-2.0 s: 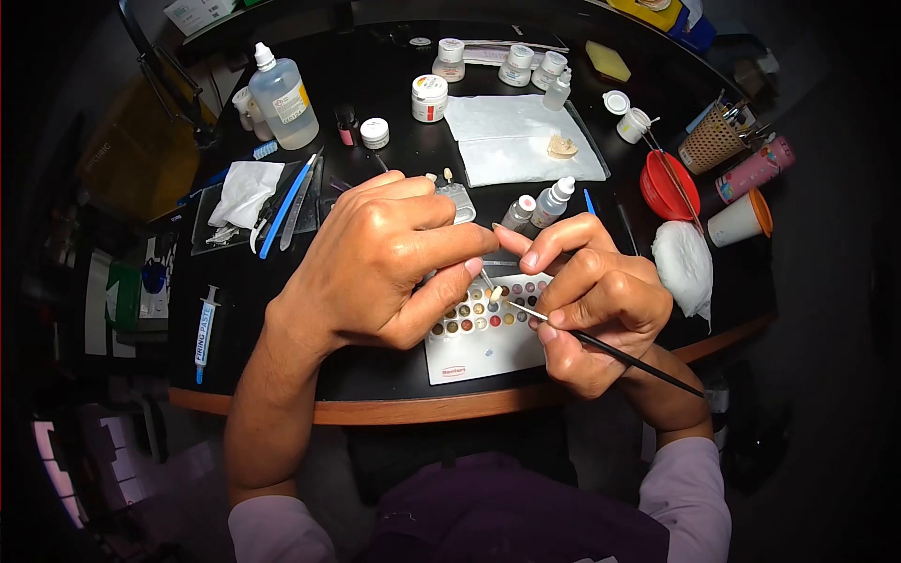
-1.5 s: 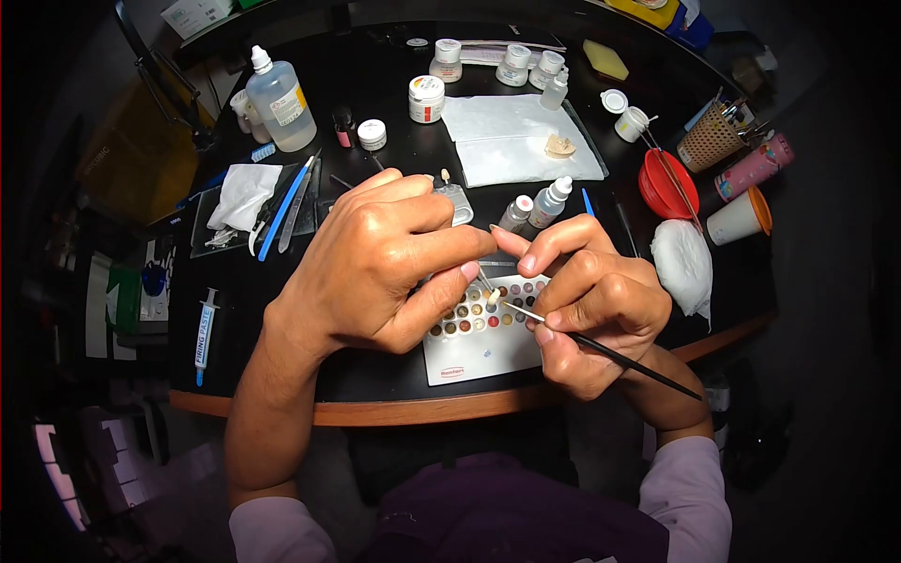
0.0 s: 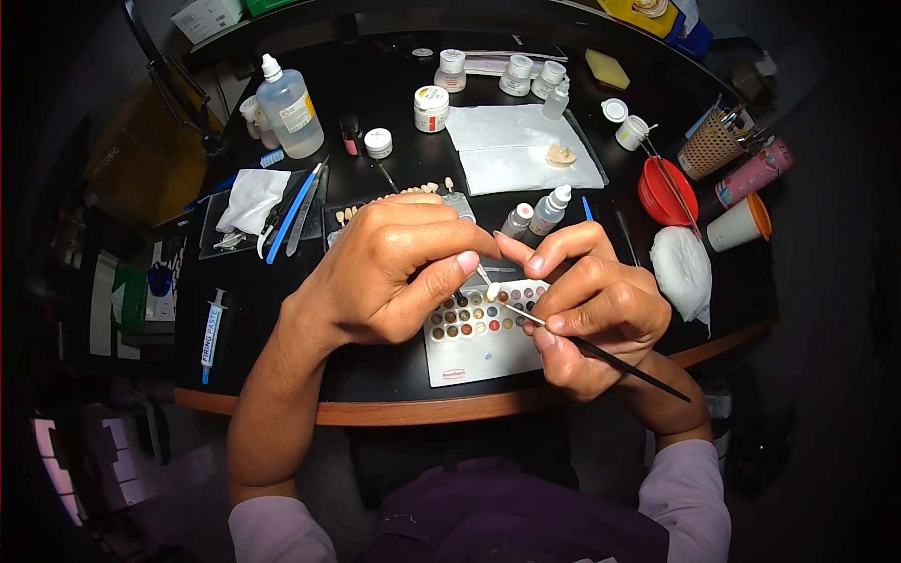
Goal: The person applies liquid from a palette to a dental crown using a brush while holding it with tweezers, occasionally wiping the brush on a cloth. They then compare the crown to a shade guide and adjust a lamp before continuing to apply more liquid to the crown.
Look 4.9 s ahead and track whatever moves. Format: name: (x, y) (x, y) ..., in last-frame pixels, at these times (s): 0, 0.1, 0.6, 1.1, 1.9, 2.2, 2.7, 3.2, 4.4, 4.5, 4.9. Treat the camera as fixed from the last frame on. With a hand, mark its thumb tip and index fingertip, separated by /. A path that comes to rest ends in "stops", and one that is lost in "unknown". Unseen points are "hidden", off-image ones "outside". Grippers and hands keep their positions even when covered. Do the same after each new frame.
thin black paintbrush: (598, 353) (600, 351) (480, 318) (474, 326) (633, 360) (624, 365) (618, 365) (626, 365) (625, 367) (624, 368) (625, 337)
metal locking tweezers: (481, 273) (481, 265) hidden hidden (496, 289) (494, 294) (495, 295) (496, 301) (500, 308) (500, 308) (502, 293)
small white dental crown: (493, 290) (494, 278) (495, 255) (486, 264) (503, 317) (502, 319) (502, 319) (505, 324) (512, 327) (513, 328) (513, 312)
left hand: (465, 269)/(487, 251) (469, 260)/(489, 249) (480, 239)/(507, 255) (481, 245)/(513, 259) (485, 288)/(516, 272) (480, 292)/(504, 271) (479, 294)/(510, 270) (476, 299)/(491, 276) (476, 316)/(489, 288) (476, 316)/(488, 288) (480, 291)/(493, 274)
right hand: (533, 331)/(553, 328) (533, 332)/(552, 328) (497, 358)/(490, 346) (495, 356)/(494, 352) (567, 335)/(594, 342) (559, 337)/(584, 345) (555, 334)/(579, 342) (562, 337)/(586, 343) (560, 340)/(582, 347) (561, 341)/(580, 346) (577, 317)/(591, 318)

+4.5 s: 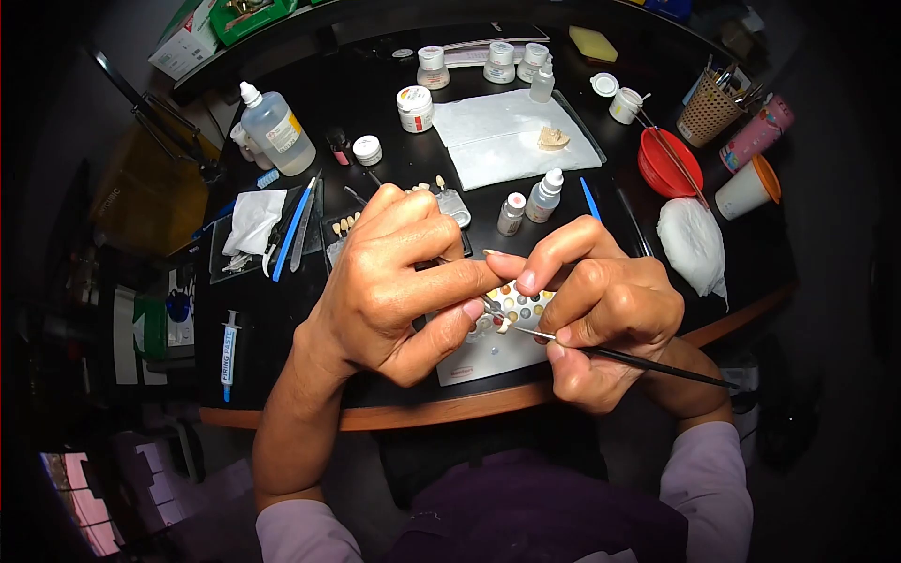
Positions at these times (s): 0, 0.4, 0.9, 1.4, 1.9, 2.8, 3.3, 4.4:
thin black paintbrush: (624, 358) (623, 325) (644, 254) (475, 329) (671, 307) (606, 329) (551, 302) (524, 251)
metal locking tweezers: (491, 305) (492, 289) (448, 201) (409, 238) (359, 459) (372, 482) (369, 473) (357, 482)
small white dental crown: (505, 324) (505, 308) (475, 196) (392, 132) (366, 426) (380, 471) (377, 458) (366, 469)
left hand: (467, 316)/(477, 286) (470, 290)/(482, 271) (436, 204)/(470, 207) (384, 176)/(414, 170) (341, 453)/(374, 455) (365, 485)/(387, 483) (380, 476)/(385, 467) (361, 486)/(369, 471)
right hand: (556, 333)/(574, 339) (571, 307)/(584, 308) (523, 229)/(544, 218) (488, 262)/(491, 236) (594, 241)/(577, 225) (570, 279)/(549, 268) (507, 270)/(506, 267) (486, 246)/(495, 237)

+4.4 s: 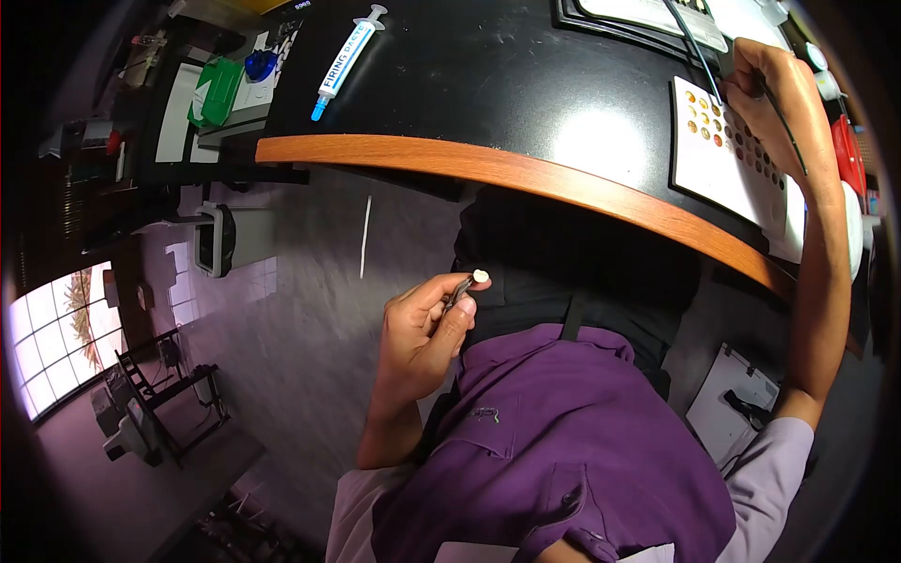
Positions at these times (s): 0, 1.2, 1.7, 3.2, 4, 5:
thin black paintbrush: (779, 115) (772, 111) (812, 151) (596, 288) (601, 294) (809, 315)
metal locking tweezers: (459, 291) (463, 289) (465, 287) (463, 265) (487, 273) (506, 157)
small white dental crown: (480, 276) (486, 274) (488, 271) (486, 264) (506, 273) (535, 109)
tooth shade tab: hidden hidden hidden (507, 282) (521, 288) (707, 214)
left hand: (464, 299)/(481, 281) (475, 296)/(480, 280) (475, 291)/(484, 270) (459, 273)/(473, 243) (484, 283)/(499, 254) (581, 183)/(581, 112)
right hand: (740, 87)/(761, 83) (742, 96)/(758, 92) (753, 74)/(765, 70) (521, 289)/(557, 288) (536, 293)/(565, 292) (732, 239)/(777, 272)

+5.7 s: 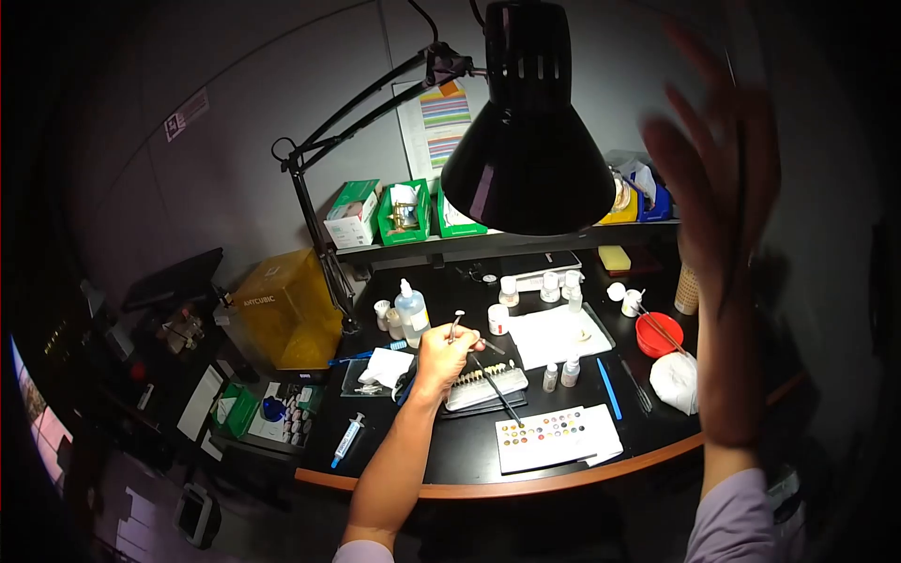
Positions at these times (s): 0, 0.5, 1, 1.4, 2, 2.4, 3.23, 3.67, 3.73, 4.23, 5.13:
thin black paintbrush: (738, 197) (553, 90) (600, 285) (605, 365) (553, 394) (556, 397) hidden hidden hidden hidden (582, 386)
metal locking tweezers: (452, 334) (438, 333) (424, 333) (436, 340) (469, 355) (475, 358) (462, 351) (458, 347) (458, 347) (458, 348) (485, 368)
small white dental crown: (459, 314) (442, 316) (426, 318) (440, 322) (469, 332) (477, 338) (468, 336) (460, 327) (460, 328) (460, 328) (491, 345)
tooth shade tab: (491, 346) (479, 347) (468, 347) (480, 353) (512, 370) (521, 375) hidden hidden hidden hidden (522, 371)
left hand: (475, 333)/(478, 340) (445, 335)/(448, 347) (446, 339)/(449, 347) (460, 342)/(463, 351) (493, 354)/(496, 361) (498, 358)/(501, 365) (487, 350)/(487, 360) (484, 346)/(480, 356) unknown
right hand: (642, 127)/(680, 89) (477, 42)/(547, 23) (693, 140)/(679, 129) (587, 328)/(568, 335) (521, 379)/(521, 372) (521, 385)/(522, 374) (539, 98)/(533, 93) (532, 105)/(529, 106) unknown

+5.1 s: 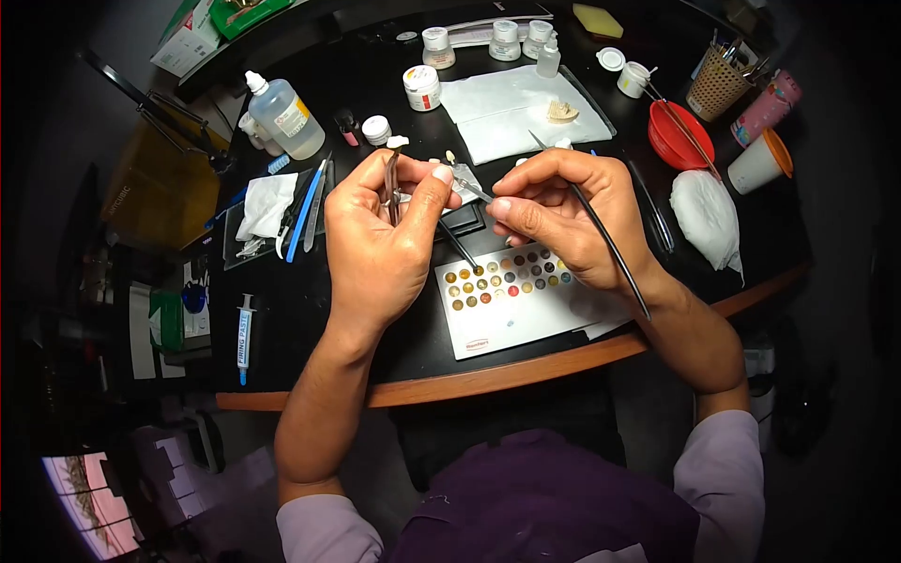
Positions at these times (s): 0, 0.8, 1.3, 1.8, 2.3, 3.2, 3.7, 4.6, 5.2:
thin black paintbrush: (597, 225) (752, 177) (739, 163) (735, 167) (702, 172) (621, 237) (613, 244) (596, 259) (598, 265)
metal locking tweezers: (393, 190) (237, 138) (266, 142) (278, 139) (344, 140) (426, 180) (421, 189) (419, 219) (418, 208)
small white dental crown: (397, 142) (231, 113) (271, 116) (284, 118) (358, 118) (451, 175) (444, 189) (442, 227) (441, 212)
tooth shade tab: (470, 187) (680, 69) (660, 80) (655, 83) (603, 91) (490, 204) (481, 217) (470, 248) (473, 236)
left hand: (446, 173)/(443, 179) (252, 142)/(262, 115) (271, 148)/(297, 119) (280, 150)/(309, 122) (344, 156)/(357, 117) (410, 195)/(426, 152) (408, 204)/(422, 176) (404, 232)/(416, 211) (401, 220)/(419, 194)
right hand: (500, 209)/(495, 196) (695, 93)/(699, 90) (679, 100)/(684, 95) (674, 104)/(676, 97) (619, 117)/(626, 106) (517, 219)/(526, 211) (508, 231)/(518, 224) (498, 256)/(506, 250) (499, 245)/(508, 243)

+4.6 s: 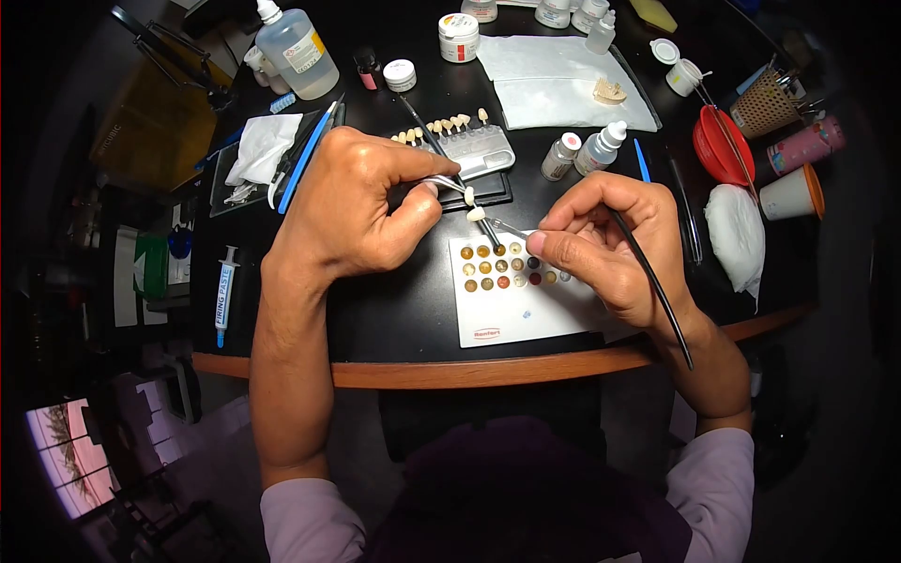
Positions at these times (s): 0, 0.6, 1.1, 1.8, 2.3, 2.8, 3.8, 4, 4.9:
thin black paintbrush: (645, 267) (641, 272) (623, 279) (585, 279) (515, 234) (477, 192) (477, 185) stops
metal locking tweezers: (442, 182) (442, 168) (322, 123) (338, 146) (340, 143) (348, 131) (363, 126) (358, 116) (369, 111)
small white dental crown: (469, 196) (468, 178) (354, 99) (371, 126) (372, 123) (383, 112) (398, 109) (387, 97) (402, 94)
tooth shade tab: (501, 227) (506, 212) (517, 204) (514, 209) hidden hidden hidden hidden hidden
shade guide holder with row of teeth: (453, 152) (453, 152) (453, 152) (424, 164) (418, 169) stops
left hand: (423, 195)/(439, 172) (420, 179)/(445, 153) (336, 139)/(334, 126) (379, 203)/(350, 154) (382, 205)/(352, 161) (372, 149)/(359, 134) (387, 130)/(375, 131) (380, 129)/(371, 134) (386, 136)/(381, 138)
right hand: (534, 241)/(544, 235) (535, 228)/(545, 227) (553, 224)/(557, 222) (553, 224)/(553, 223) (472, 206)/(493, 198) (457, 173)/(465, 158) (456, 167)/(462, 148) stops

